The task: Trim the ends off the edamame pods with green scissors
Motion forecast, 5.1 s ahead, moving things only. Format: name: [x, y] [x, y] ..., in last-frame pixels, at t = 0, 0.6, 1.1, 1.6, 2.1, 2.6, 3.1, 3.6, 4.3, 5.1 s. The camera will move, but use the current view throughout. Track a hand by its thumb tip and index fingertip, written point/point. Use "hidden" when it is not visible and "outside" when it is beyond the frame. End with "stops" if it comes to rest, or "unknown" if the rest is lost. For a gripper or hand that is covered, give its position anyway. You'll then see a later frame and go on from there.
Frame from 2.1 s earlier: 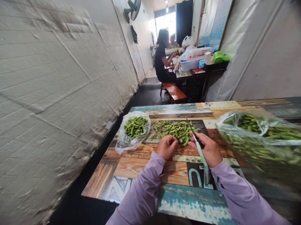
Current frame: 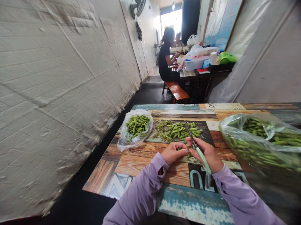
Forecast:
green-handled scissors: [196, 146] [196, 147] [192, 148] [190, 149] [190, 149] [193, 147] [190, 148] [190, 149] [191, 149] [199, 144]
green edamame pod: [182, 149] [182, 147] [173, 139] [173, 139] [174, 140] [170, 138] [170, 138] [171, 138] [171, 138] [147, 125]
left hand: [190, 150]/[186, 153] [189, 151]/[186, 149] [178, 137]/[178, 137] [181, 140]/[180, 139] [182, 141]/[181, 141] [178, 137]/[176, 137] [174, 136]/[172, 135] [178, 138]/[174, 137] [177, 136]/[174, 136] [150, 121]/[149, 124]
right hand: [190, 150]/[186, 141] [190, 150]/[187, 140] [188, 150]/[187, 140] [186, 153]/[184, 140] [186, 152]/[184, 141] [188, 149]/[188, 139] [186, 152]/[185, 140] [186, 152]/[185, 140] [186, 152]/[184, 142] [192, 146]/[192, 136]

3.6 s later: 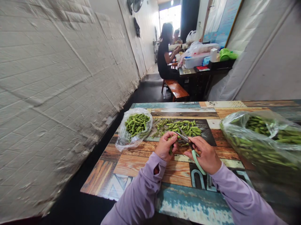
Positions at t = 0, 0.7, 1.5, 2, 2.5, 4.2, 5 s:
green-handled scissors: [192, 148] [192, 148] [200, 144] [203, 144] [215, 135] hidden [200, 146]
green edamame pod: [172, 137] [172, 137] [147, 124] hidden hidden hidden hidden
left hand: [179, 137]/[175, 137] [178, 136]/[175, 135] [150, 119]/[149, 123] [138, 121]/[140, 119] [152, 128]/[154, 123] [180, 153]/[183, 152] [181, 138]/[181, 137]
right hand: [187, 151]/[186, 139] [187, 152]/[185, 141] [193, 145]/[193, 135] [195, 143]/[195, 134] [207, 134]/[207, 126] unknown

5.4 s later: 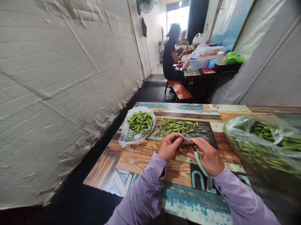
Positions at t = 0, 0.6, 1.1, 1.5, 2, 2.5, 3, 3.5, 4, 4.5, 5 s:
green-handled scissors: [194, 149] [195, 150] [194, 151] [195, 149] [198, 148] [194, 149] [195, 148] [194, 150] [194, 150] [203, 145] [200, 146]
green edamame pod: [177, 139] [179, 141] [179, 141] [179, 140] [173, 133] [174, 136] [175, 136] [178, 139] [179, 139] [170, 135] hidden
left hand: [184, 138]/[184, 139] [187, 140]/[187, 142] [186, 140]/[186, 142] [186, 139]/[184, 140] [177, 133]/[175, 132] [180, 138]/[176, 135] [179, 136]/[178, 136] [184, 139]/[184, 141] [186, 139]/[186, 143] [173, 131]/[172, 131] [182, 144]/[179, 143]
right hand: [190, 152]/[189, 140] [189, 153]/[188, 140] [189, 153]/[187, 142] [190, 151]/[188, 141] [191, 148]/[192, 138] [189, 152]/[189, 140] [190, 150]/[190, 139] [189, 153]/[188, 141] [188, 154]/[188, 142] [195, 145]/[196, 135] [194, 146]/[194, 137]

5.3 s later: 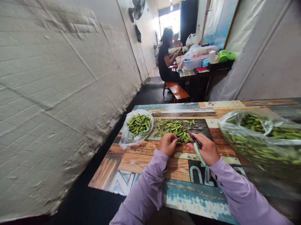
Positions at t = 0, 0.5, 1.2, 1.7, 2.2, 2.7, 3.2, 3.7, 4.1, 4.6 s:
green-handled scissors: [195, 142] [198, 144] [198, 141] [194, 143] [191, 147] [190, 147] [192, 146] [190, 147] stops
left hand: [176, 140]/[176, 140] [183, 141]/[181, 141] [186, 142]/[183, 141] [182, 139]/[180, 140] [179, 137]/[178, 138] [181, 139]/[181, 140] [179, 137]/[177, 137] [176, 136]/[176, 134] [178, 137]/[178, 137] [178, 138]/[177, 139]
right hand: [190, 143]/[189, 135] [191, 142]/[190, 133] [190, 142]/[189, 135] [187, 145]/[186, 137] [186, 150]/[185, 138] [185, 151]/[184, 140] [187, 148]/[185, 138] [186, 149]/[184, 138] [186, 151]/[183, 139] [185, 152]/[183, 140]

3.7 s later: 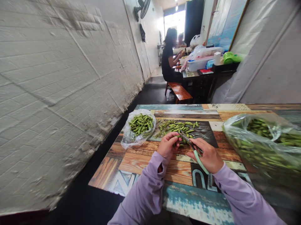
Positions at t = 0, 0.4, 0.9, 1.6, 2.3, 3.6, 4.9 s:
green-handled scissors: [194, 149] [194, 150] [193, 150] [199, 145] [199, 146] [194, 149] [194, 150]
green edamame pod: hidden hidden hidden hidden [181, 143] [176, 138] [178, 140]
left hand: [180, 138]/[179, 136] [182, 139]/[181, 139] [182, 139]/[181, 140] [175, 133]/[173, 135] [181, 146]/[182, 147] [183, 139]/[182, 138] [186, 142]/[185, 141]
right hand: [189, 152]/[188, 140] [189, 153]/[187, 141] [188, 154]/[186, 142] [193, 147]/[192, 137] [193, 146]/[192, 137] [190, 152]/[188, 140] [189, 153]/[186, 142]

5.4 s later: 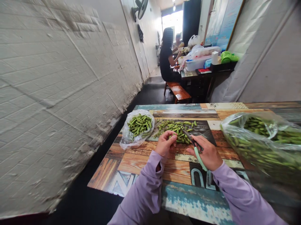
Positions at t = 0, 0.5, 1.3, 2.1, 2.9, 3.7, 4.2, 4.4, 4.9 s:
green edamame pod: hidden hidden hidden hidden [169, 136] [172, 137] [175, 139] [174, 140] [172, 136]
left hand: [178, 136]/[176, 136] [178, 137]/[175, 137] [178, 136]/[174, 137] [175, 138]/[177, 137] [174, 135]/[174, 135] [178, 136]/[177, 136] [182, 140]/[180, 140] [183, 140]/[180, 140] [179, 136]/[176, 136]

